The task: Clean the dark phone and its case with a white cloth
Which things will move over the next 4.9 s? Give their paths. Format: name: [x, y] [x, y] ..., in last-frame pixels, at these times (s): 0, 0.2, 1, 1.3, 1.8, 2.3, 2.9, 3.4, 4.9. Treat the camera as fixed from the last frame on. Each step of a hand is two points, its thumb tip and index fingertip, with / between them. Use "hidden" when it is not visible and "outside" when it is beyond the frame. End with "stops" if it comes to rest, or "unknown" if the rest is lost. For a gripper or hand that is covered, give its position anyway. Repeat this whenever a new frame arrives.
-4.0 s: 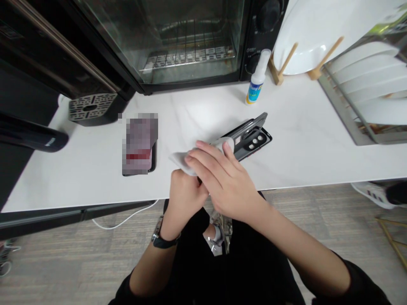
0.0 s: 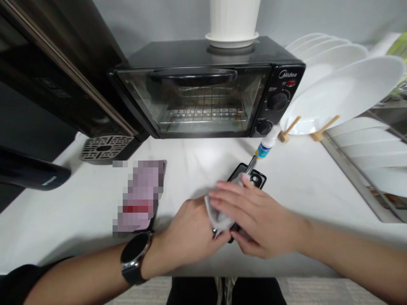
dark phone: [237, 193] [238, 192] [237, 197] [240, 190] [242, 189] [235, 199] [231, 201] [242, 186] hidden
white cloth: [221, 210] [220, 207] [244, 182] [212, 224] [209, 229] [222, 204] [233, 195] [206, 228] [214, 226]
right hand: [235, 228]/[213, 201] [229, 231]/[218, 197] [236, 221]/[233, 167] [231, 264]/[214, 202] [232, 268]/[213, 205] [230, 242]/[223, 185] [228, 246]/[224, 182] [231, 262]/[215, 193] [240, 268]/[215, 227]

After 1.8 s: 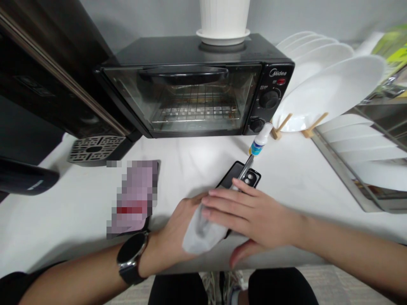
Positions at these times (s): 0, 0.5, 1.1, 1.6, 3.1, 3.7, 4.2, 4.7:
dark phone: [237, 186] [230, 197] [226, 199] [237, 184] hidden [236, 186] [208, 228] [274, 174]
white cloth: [205, 227] [217, 202] [228, 193] [202, 225] [209, 224] [208, 214] [231, 202] [258, 162]
right hand: [228, 263]/[208, 203] [226, 238]/[217, 183] [224, 242]/[219, 180] [226, 257]/[210, 192] [235, 262]/[210, 224] [229, 262]/[203, 220] [246, 213]/[230, 189] [260, 191]/[260, 189]

